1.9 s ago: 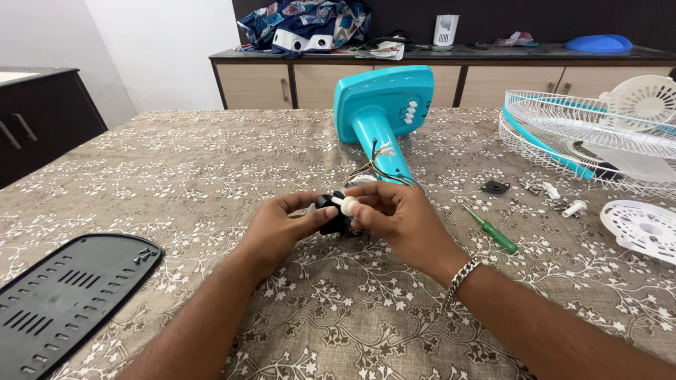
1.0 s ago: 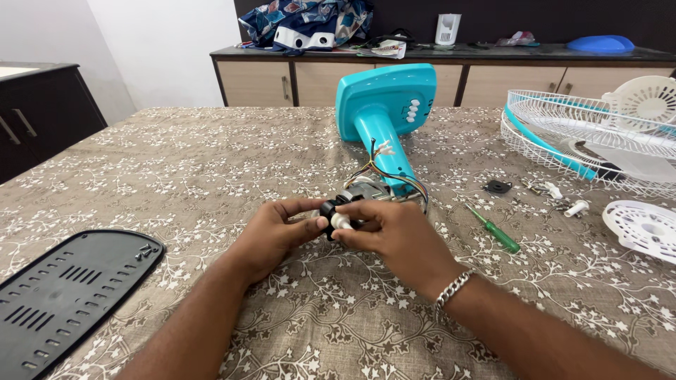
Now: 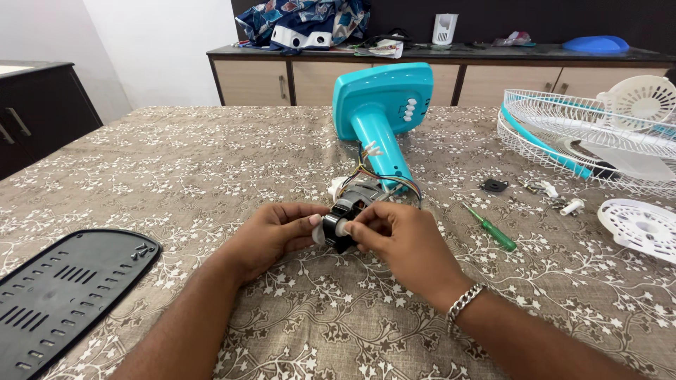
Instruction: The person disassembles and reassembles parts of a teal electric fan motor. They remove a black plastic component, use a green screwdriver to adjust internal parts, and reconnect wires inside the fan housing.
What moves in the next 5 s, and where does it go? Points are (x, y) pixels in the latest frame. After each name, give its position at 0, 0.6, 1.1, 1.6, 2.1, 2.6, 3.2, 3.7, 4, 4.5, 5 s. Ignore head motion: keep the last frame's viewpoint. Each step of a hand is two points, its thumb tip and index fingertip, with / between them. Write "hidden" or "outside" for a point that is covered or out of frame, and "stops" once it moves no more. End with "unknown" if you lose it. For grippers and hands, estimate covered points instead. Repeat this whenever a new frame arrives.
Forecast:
white plastic gear shaft: (343, 227) (343, 227) (340, 224) (342, 215) (342, 215) (342, 215) (342, 215) (342, 215) (343, 211) stops
left hand: (313, 219)/(328, 213) (310, 215)/(325, 205) (330, 237)/(333, 202) (321, 235)/(332, 197) (327, 233)/(341, 204) (341, 227)/(349, 192) (356, 221)/(348, 197) (342, 226)/(321, 191) (336, 222)/(319, 187) (337, 240)/(332, 203) (337, 233)/(329, 195)
right hand: (351, 229)/(356, 232) (349, 242)/(354, 234) (345, 240)/(352, 232) (394, 203)/(439, 167) (353, 242)/(389, 174) (361, 228)/(392, 169) (492, 156)/(495, 164) (381, 213)/(381, 205) (340, 225)/(344, 209) (336, 218)/(344, 211) (339, 217)/(347, 211)

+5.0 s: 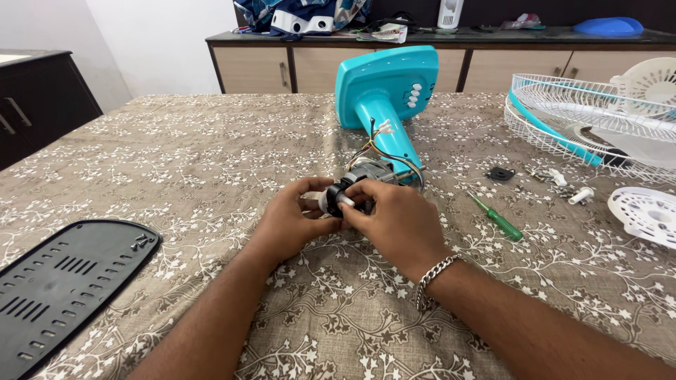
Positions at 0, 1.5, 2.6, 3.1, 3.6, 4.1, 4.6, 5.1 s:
small black plastic gearbox cover: (500, 174) (500, 174) (500, 174) (499, 177) (491, 166) (403, 172) (357, 210) (338, 218)
left hand: (341, 224)/(333, 185) (343, 228)/(333, 188) (336, 204)/(332, 186) (336, 204)/(334, 188) (336, 206)/(333, 187) (327, 166)/(330, 181) (337, 204)/(341, 205) (331, 194)/(339, 195)
right hand: (343, 207)/(352, 201) (343, 206)/(344, 199) (524, 173)/(525, 162) (495, 173)/(507, 169) (496, 160)/(501, 170) (417, 162)/(414, 171) (363, 208)/(366, 203) (352, 231)/(347, 226)

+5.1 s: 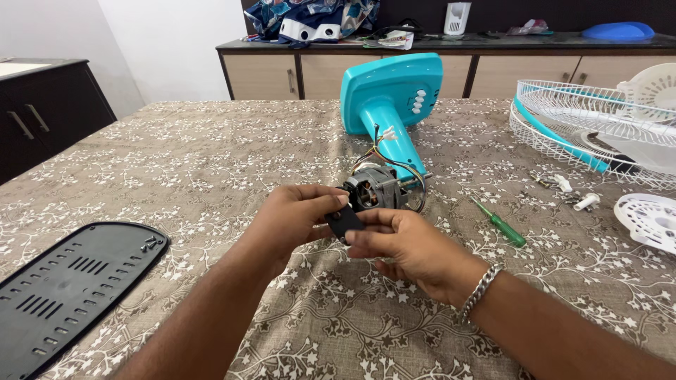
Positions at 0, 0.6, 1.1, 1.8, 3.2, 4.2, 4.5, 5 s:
small black plastic gearbox cover: (343, 221) (357, 227) (357, 216) (353, 211) (350, 211) (344, 209) stops
left hand: (338, 198)/(345, 200) (346, 203)/(345, 207) (349, 234)/(349, 227) (340, 233)/(338, 223) (340, 233)/(313, 200) (338, 228)/(328, 185) (338, 228)/(343, 186) (341, 226)/(344, 186)
right hand: (358, 235)/(352, 230) (369, 221)/(361, 207) (373, 210)/(364, 207) (367, 205)/(358, 196) (369, 205)/(360, 198) (360, 203)/(358, 196) (361, 197)/(357, 194) (357, 195)/(361, 191)

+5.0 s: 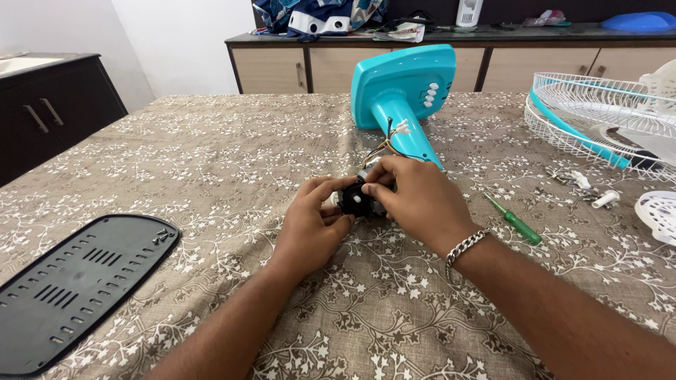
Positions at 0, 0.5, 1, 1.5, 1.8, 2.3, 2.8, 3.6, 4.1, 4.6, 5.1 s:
green screwdriver: (514, 220) (514, 220) (514, 220) (515, 225) (512, 197) (418, 174) (402, 189) (406, 202) stops
left hand: (350, 220)/(354, 180) (347, 220)/(353, 183) (347, 221)/(361, 179) (361, 192)/(359, 174) stops
right hand: (367, 189)/(371, 185) (363, 188)/(370, 176) (380, 172)/(387, 170) (495, 216)/(529, 219) (522, 205)/(529, 217) (414, 183)/(408, 174) (387, 192)/(395, 181) (397, 212)/(408, 204) (395, 211)/(408, 203) (393, 210)/(408, 200) (396, 212)/(414, 203)

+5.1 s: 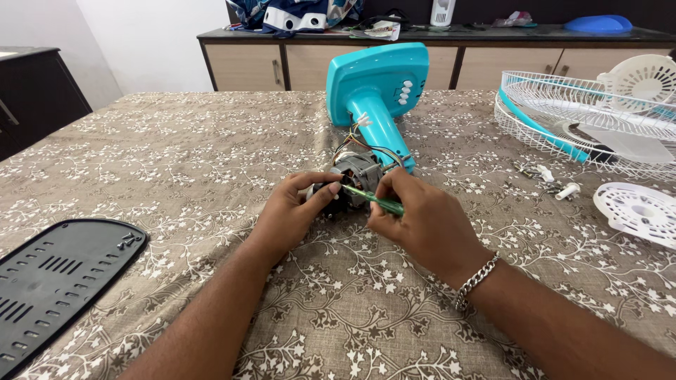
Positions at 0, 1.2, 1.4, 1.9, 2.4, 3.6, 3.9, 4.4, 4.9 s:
green screwdriver: (378, 201) (361, 194) (370, 196) (358, 192) (363, 194) (351, 185) (347, 187) (347, 187) (358, 189)
right hand: (368, 209)/(386, 200) (369, 194)/(385, 207) (368, 210)/(388, 203) (370, 195)/(388, 208) (370, 192)/(377, 211) (358, 191)/(369, 188) (354, 188)/(369, 196) (353, 192)/(370, 190) (350, 193)/(362, 191)

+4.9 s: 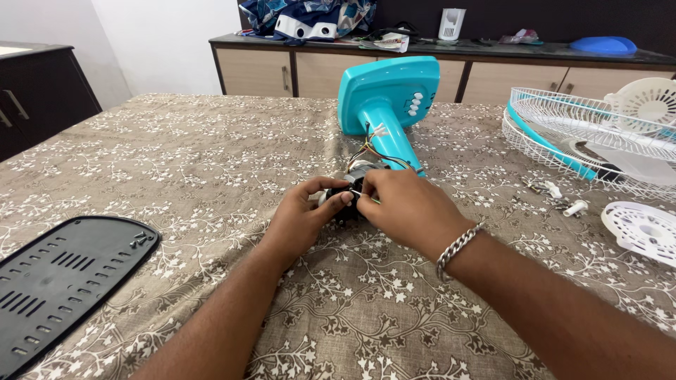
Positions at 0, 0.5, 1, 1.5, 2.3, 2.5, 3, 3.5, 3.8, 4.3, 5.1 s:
green screwdriver: (369, 197) (371, 198) (365, 197) (369, 207) (378, 245) (380, 241) (376, 244) (378, 249) (380, 244) (375, 242) (364, 237)
left hand: (348, 199)/(349, 190) (348, 200)/(350, 189) (346, 221)/(348, 187) (338, 216)/(348, 189) (343, 234)/(344, 188) stops
right hand: (361, 201)/(373, 200) (359, 208)/(376, 197) (368, 187)/(369, 187) (364, 214)/(365, 213) (367, 244)/(366, 237) (369, 242)/(372, 236) (367, 248)/(367, 233) (369, 252)/(380, 247) (376, 249)/(381, 236) (369, 247)/(383, 246) (364, 239)/(377, 244)

